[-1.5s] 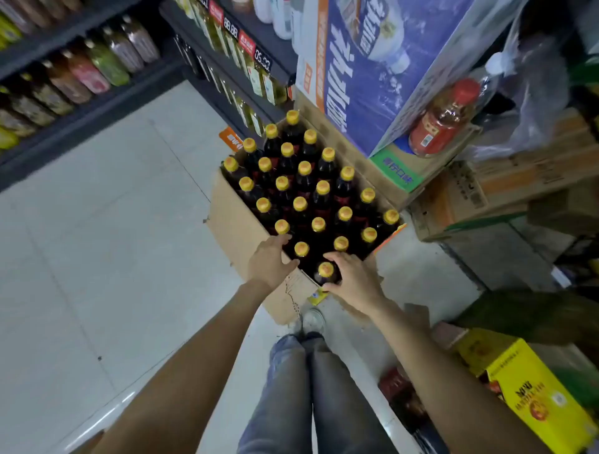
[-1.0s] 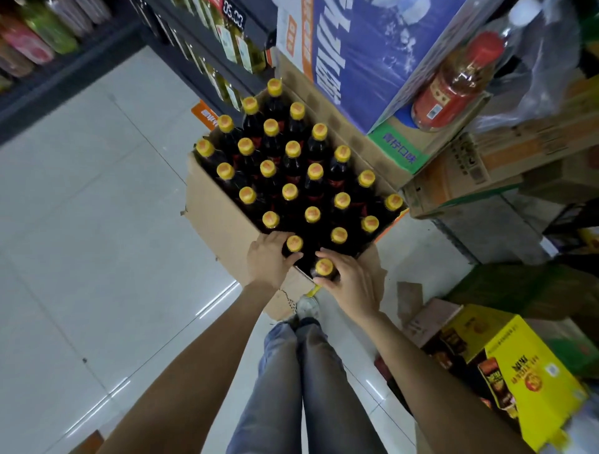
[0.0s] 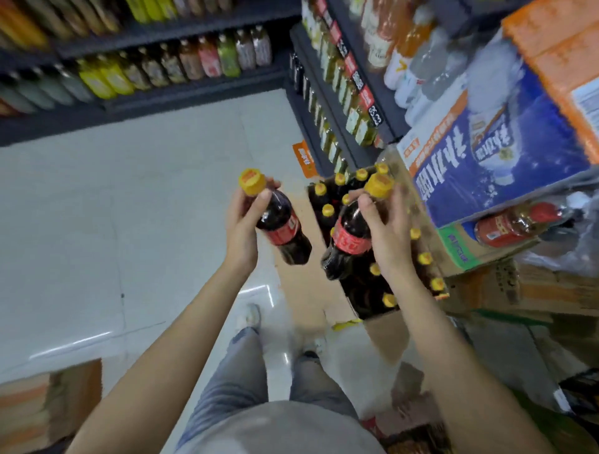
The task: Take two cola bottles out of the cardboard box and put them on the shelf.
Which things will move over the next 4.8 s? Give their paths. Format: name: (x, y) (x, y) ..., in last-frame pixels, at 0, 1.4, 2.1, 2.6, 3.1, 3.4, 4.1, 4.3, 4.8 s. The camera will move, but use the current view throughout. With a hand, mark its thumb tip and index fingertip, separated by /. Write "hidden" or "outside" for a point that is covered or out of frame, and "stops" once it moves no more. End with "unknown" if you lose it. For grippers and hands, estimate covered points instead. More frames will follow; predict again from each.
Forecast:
yellow-capped cola bottle: (279, 221) outside outside outside outside outside outside outside outside
yellow-capped cola bottle: (354, 230) outside outside outside outside outside outside outside outside
left hand: (269, 192)/(274, 186) outside outside outside outside outside outside outside outside
right hand: (359, 194)/(355, 190) outside outside outside outside outside outside outside outside

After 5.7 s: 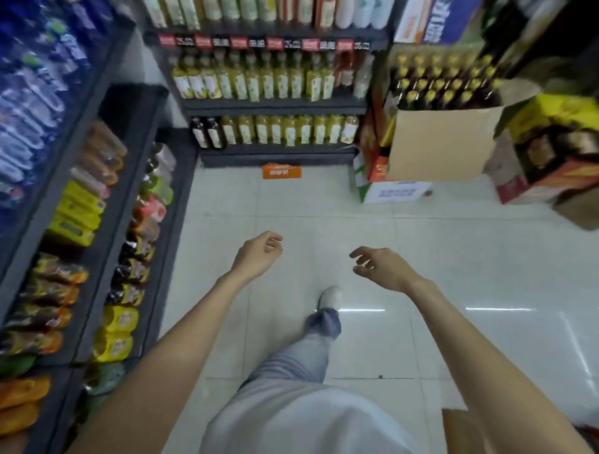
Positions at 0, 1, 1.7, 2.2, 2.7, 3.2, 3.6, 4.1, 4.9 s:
yellow-capped cola bottle: (428, 102) (428, 102) (459, 89) (491, 14) (422, 35) (257, 251) outside hidden hidden
yellow-capped cola bottle: (446, 102) (446, 102) (485, 75) (518, 10) (460, 2) (272, 159) outside hidden hidden
left hand: (281, 248)/(282, 242) (449, 100)/(435, 97) (464, 86)/(451, 88) (492, 4)/(474, 12) (398, 10)/(392, 22) (209, 214)/(214, 234) unknown
right hand: (354, 266)/(351, 256) (470, 104)/(470, 98) (479, 73)/(475, 77) (512, 8)/(507, 10) outside/(433, 12) (217, 151)/(222, 172) outside unknown

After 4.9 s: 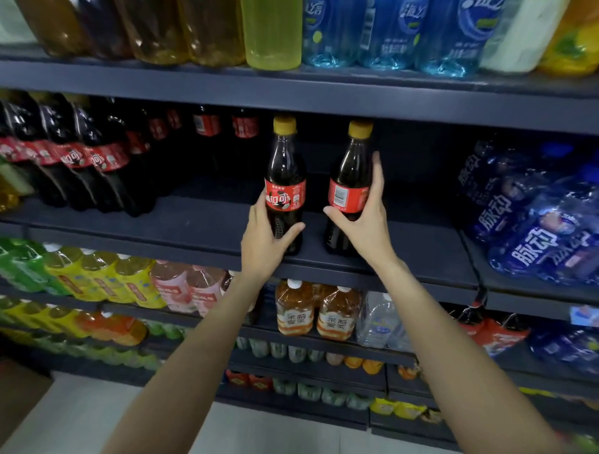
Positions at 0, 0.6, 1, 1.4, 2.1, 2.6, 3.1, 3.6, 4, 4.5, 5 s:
yellow-capped cola bottle: (285, 189) (269, 142) (276, 130) (279, 134) stops
yellow-capped cola bottle: (349, 190) (317, 153) (314, 134) stops
left hand: (304, 221)/(268, 186) (283, 167)/(252, 145) (290, 152)/(263, 135) (290, 158)/(263, 132) (446, 345)/(456, 340) outside unknown
right hand: (325, 209)/(373, 154) (301, 183)/(335, 147) (303, 159)/(329, 135) (304, 169)/(333, 140) (491, 383)/(496, 382) unknown

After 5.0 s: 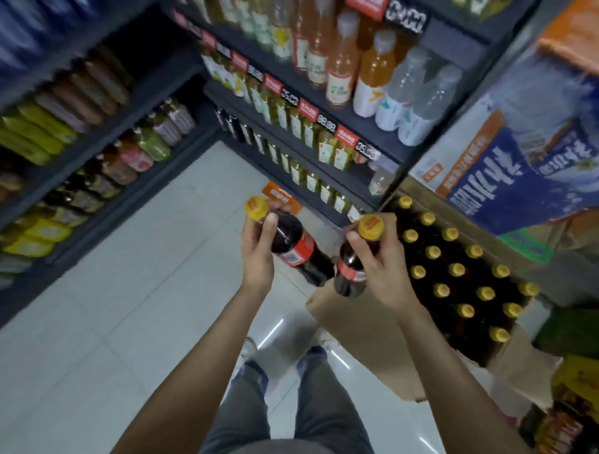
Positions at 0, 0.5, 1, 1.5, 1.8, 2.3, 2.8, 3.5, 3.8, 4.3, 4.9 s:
yellow-capped cola bottle: (292, 243) outside outside outside outside outside outside outside outside outside outside
yellow-capped cola bottle: (357, 259) outside outside outside outside outside outside outside outside outside outside
left hand: (278, 209)/(284, 211) outside outside unknown
right hand: (346, 233)/(355, 227) outside outside unknown

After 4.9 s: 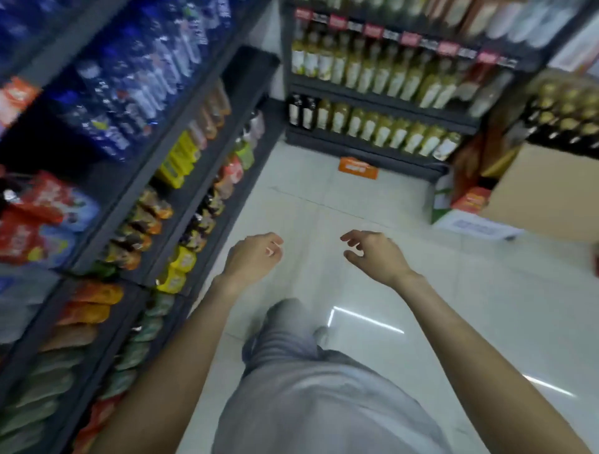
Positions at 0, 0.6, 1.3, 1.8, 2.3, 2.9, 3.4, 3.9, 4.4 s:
yellow-capped cola bottle: hidden (534, 123) (534, 123) (540, 117) (597, 45) (389, 218) outside outside outside
yellow-capped cola bottle: hidden (553, 130) (553, 130) (574, 117) outside (415, 155) outside outside outside
left hand: (279, 249)/(282, 244) (515, 144)/(515, 146) (529, 139)/(520, 120) (547, 127)/(534, 109) outside/(562, 42) (396, 203)/(349, 214) outside outside outside
right hand: (345, 250)/(341, 238) (594, 172)/(588, 166) (541, 144)/(551, 128) (559, 123)/(576, 111) outside (399, 174)/(377, 146) outside outside outside

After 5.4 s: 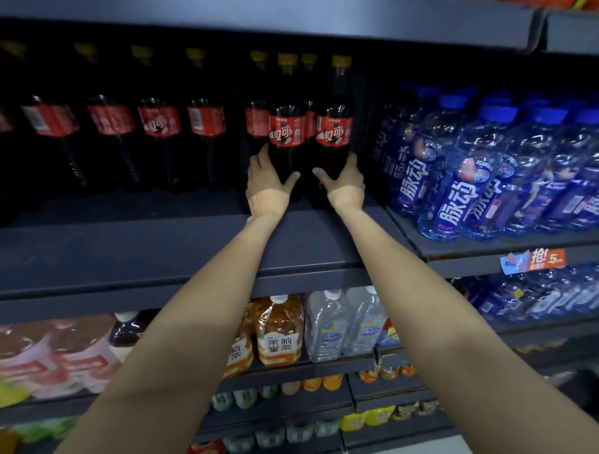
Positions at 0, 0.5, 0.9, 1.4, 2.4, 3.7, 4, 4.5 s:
left hand: (297, 171)/(263, 145) (315, 174)/(311, 160) outside outside unknown
right hand: (315, 168)/(346, 157) (379, 197)/(382, 192) outside unknown

